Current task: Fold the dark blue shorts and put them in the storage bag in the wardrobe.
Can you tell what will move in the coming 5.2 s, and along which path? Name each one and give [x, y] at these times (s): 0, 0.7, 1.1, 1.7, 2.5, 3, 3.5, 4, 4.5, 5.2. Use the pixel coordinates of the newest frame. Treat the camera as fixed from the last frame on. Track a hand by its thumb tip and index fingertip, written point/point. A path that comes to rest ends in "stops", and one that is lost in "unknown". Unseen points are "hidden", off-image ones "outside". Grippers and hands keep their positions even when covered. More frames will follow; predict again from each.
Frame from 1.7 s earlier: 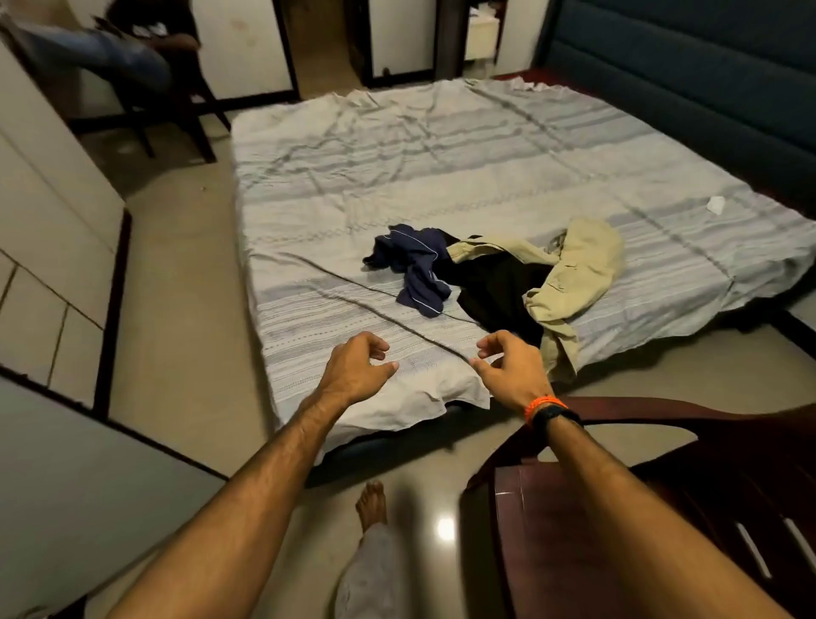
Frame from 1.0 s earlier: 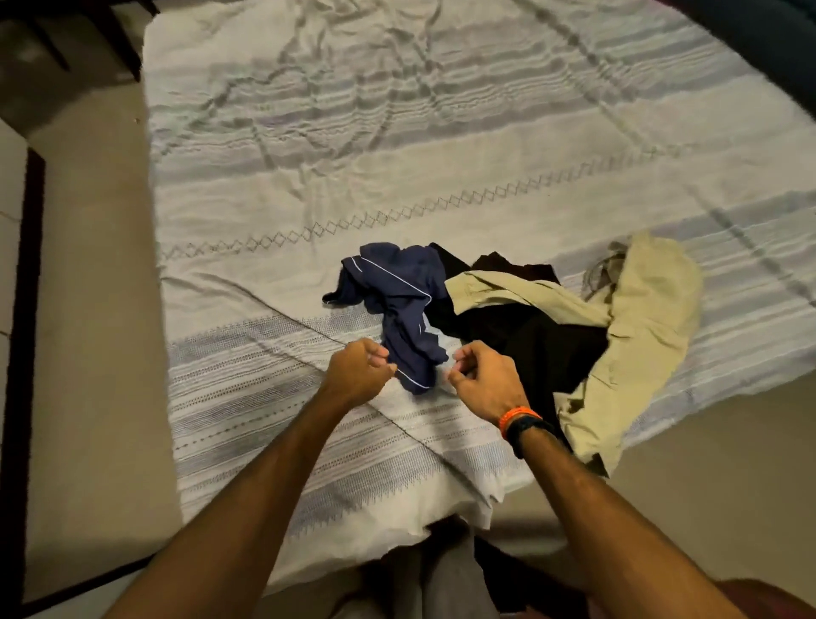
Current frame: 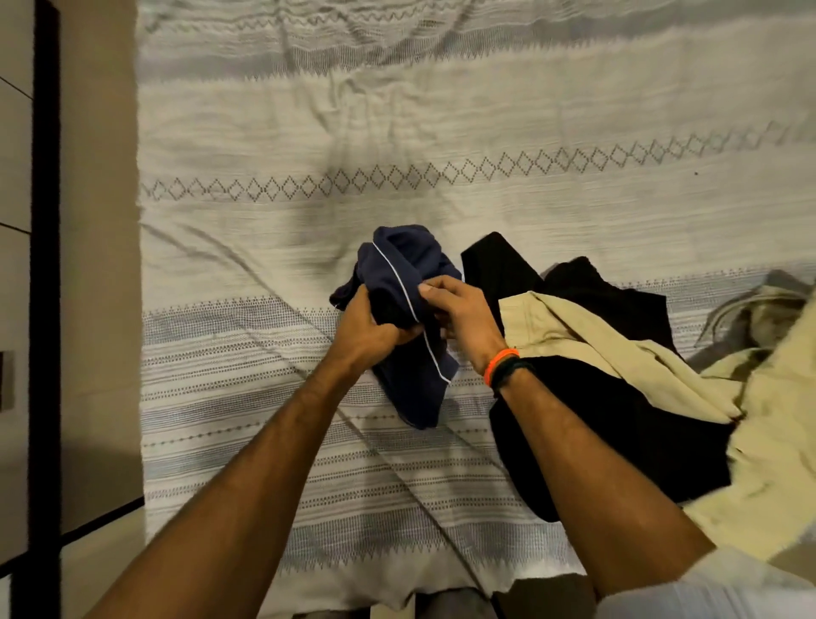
dark blue shorts: [403, 313] [357, 414] [249, 445] [230, 547] outside outside hidden hidden hidden hidden
left hand: [428, 330]/[394, 287] [283, 463]/[314, 444] [112, 328]/[196, 374] [148, 511]/[219, 429] outside unknown
right hand: [414, 287]/[415, 300] [341, 374]/[345, 355] [184, 457]/[190, 416] outside/[252, 483] unknown

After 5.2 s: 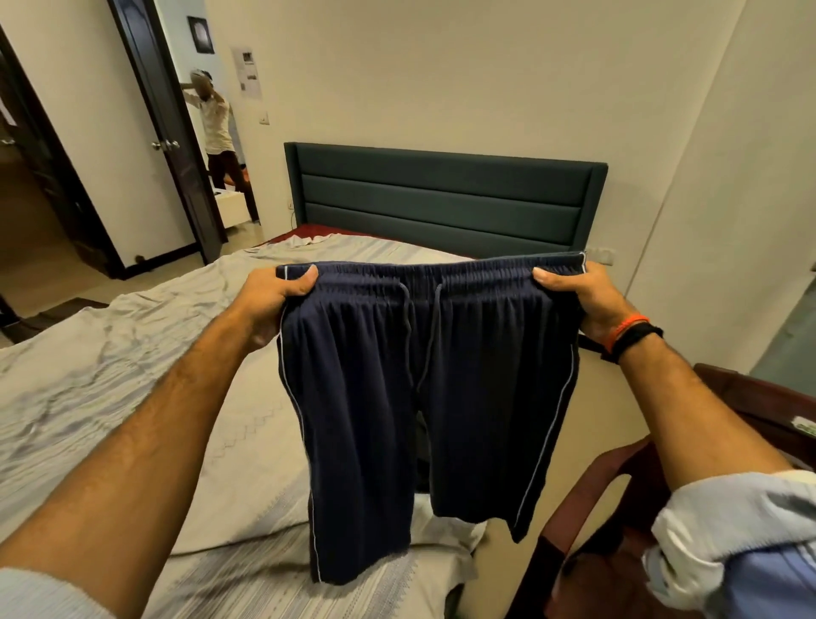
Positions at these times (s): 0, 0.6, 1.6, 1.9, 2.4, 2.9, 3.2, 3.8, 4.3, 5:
dark blue shorts: [425, 396] [412, 439] [400, 430] [385, 444] [390, 479] [353, 533] [302, 544] [141, 334] [211, 478] [294, 612]
left hand: [320, 277]/[319, 275] [420, 238]/[426, 280] [372, 306]/[360, 293] [357, 328]/[349, 306] [336, 397]/[295, 389] [244, 465]/[230, 474] [199, 464]/[186, 467] [80, 307]/[59, 294] [210, 561]/[196, 548] outside
right hand: [523, 279]/[525, 274] [423, 292]/[416, 290] [437, 294]/[429, 282] [422, 316]/[417, 308] [404, 364]/[410, 350] [350, 395]/[343, 390] [275, 403]/[277, 392] [178, 276]/[180, 265] [283, 500]/[281, 482] outside

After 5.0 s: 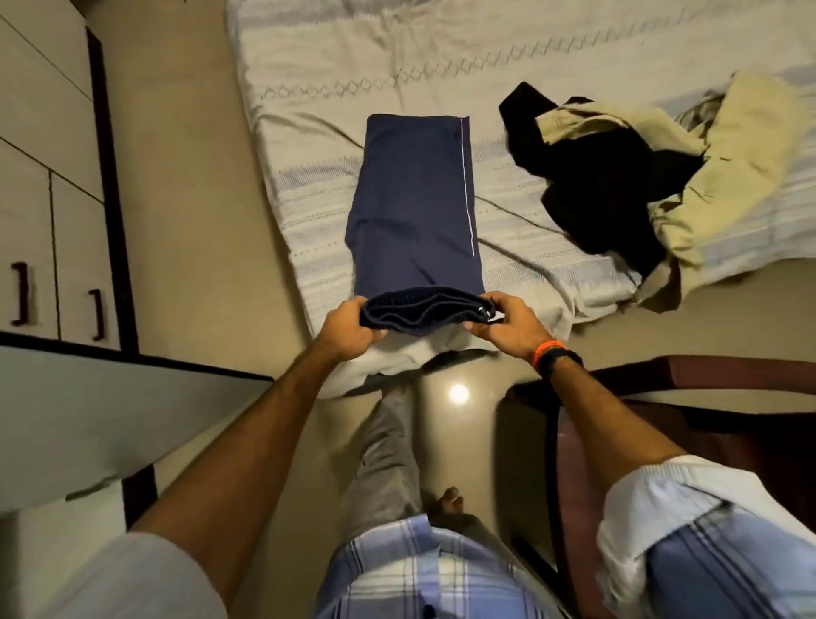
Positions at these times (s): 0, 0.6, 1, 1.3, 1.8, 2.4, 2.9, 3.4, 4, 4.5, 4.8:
dark blue shorts: [416, 227] [421, 248] [418, 228] [416, 225] [418, 228] [416, 231] [425, 301] [426, 285] [424, 258] stops
left hand: [385, 333]/[375, 313] [392, 331]/[376, 313] [390, 251]/[372, 239] [409, 294]/[397, 257] [410, 328]/[400, 284] [376, 319]/[394, 287] [372, 364]/[383, 348] [369, 279]/[371, 280] [378, 242]/[357, 240] [397, 283]/[362, 258] [396, 297]/[352, 239]
right hand: [466, 326]/[471, 311] [473, 329]/[481, 307] [463, 256]/[474, 243] [425, 293]/[445, 266] [424, 329]/[434, 290] [468, 316]/[455, 284] [494, 368]/[485, 329] [483, 270]/[499, 249] [466, 223]/[483, 220] [457, 259]/[476, 261] [463, 271]/[488, 247]

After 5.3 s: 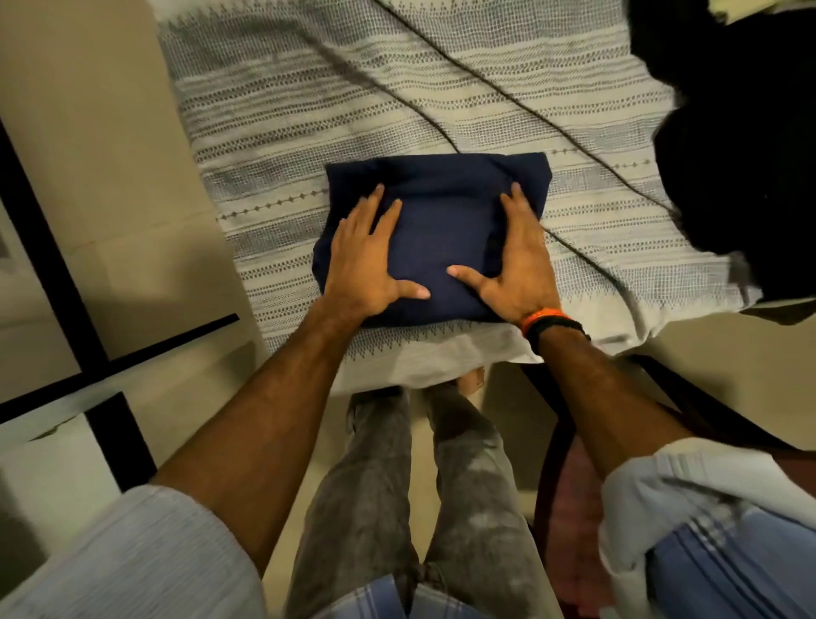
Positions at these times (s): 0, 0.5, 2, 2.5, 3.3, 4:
dark blue shorts: [436, 236] [437, 237] outside outside hidden hidden
left hand: [432, 289]/[391, 194] [407, 243]/[380, 248] outside unknown
right hand: [448, 260]/[508, 199] [475, 240]/[491, 236] outside unknown

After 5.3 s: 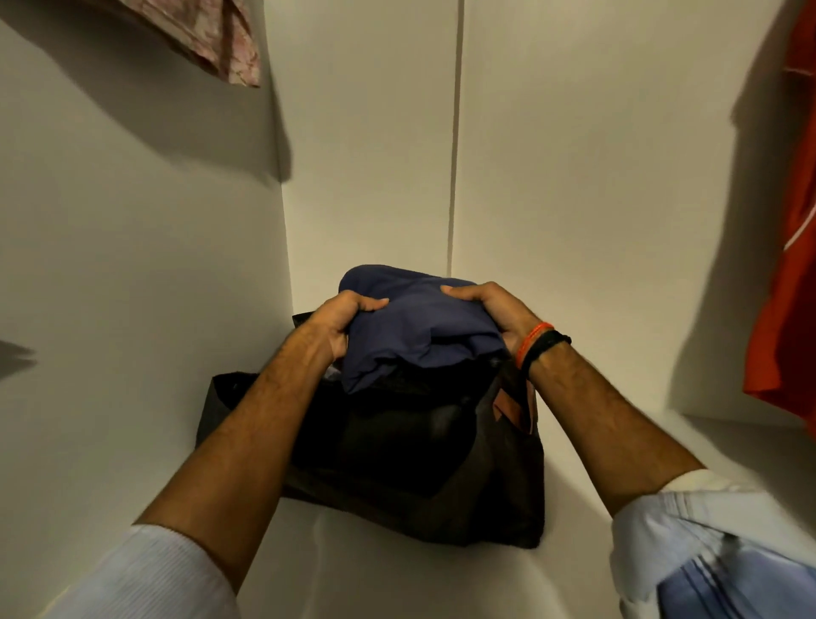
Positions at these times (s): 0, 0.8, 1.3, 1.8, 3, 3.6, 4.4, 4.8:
dark blue shorts: [414, 325] [445, 413] [460, 431] [460, 435] [440, 434] [434, 458] hidden hidden
dark grey fabric storage bag: [389, 453] [389, 453] [389, 453] [389, 453] [389, 453] [366, 443] [343, 434] [292, 437]
left hand: [392, 313]/[392, 314] [425, 392]/[423, 399] [428, 484]/[408, 473] [431, 474]/[407, 415] [428, 468]/[421, 404] [314, 549]/[313, 521] [305, 422]/[316, 382] [458, 489]/[457, 450]
right hand: [440, 294]/[430, 300] [469, 411]/[476, 405] [496, 441]/[512, 440] [511, 454]/[523, 428] [444, 464]/[458, 431] [472, 547]/[478, 521] [486, 410]/[481, 384] [537, 503]/[538, 480]

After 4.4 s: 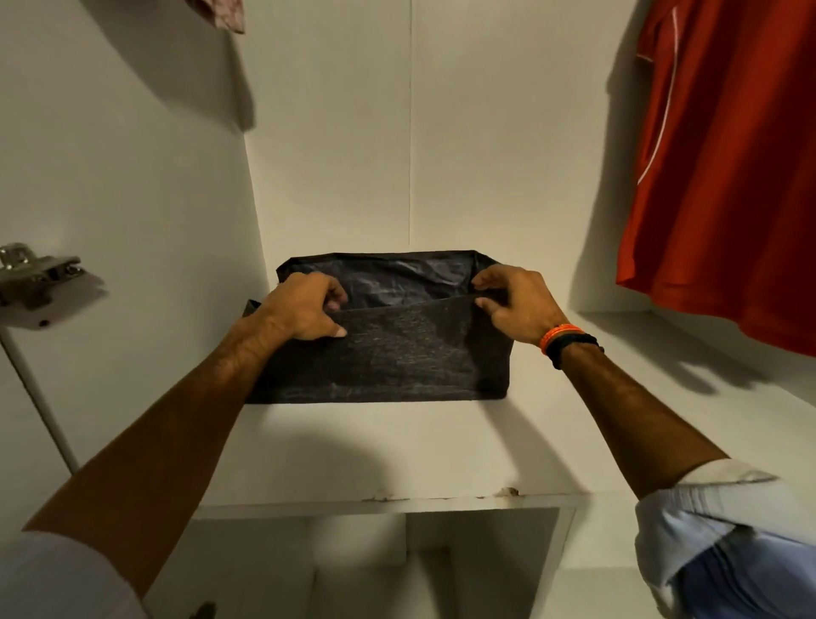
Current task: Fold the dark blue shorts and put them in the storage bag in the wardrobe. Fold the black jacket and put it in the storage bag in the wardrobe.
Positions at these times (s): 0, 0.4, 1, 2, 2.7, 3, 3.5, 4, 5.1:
dark grey fabric storage bag: [383, 332] [347, 338] hidden hidden hidden hidden hidden hidden hidden
left hand: [345, 331]/[343, 303] [479, 347]/[473, 323] outside unknown
right hand: [481, 301]/[475, 285] [526, 347]/[525, 333] outside unknown

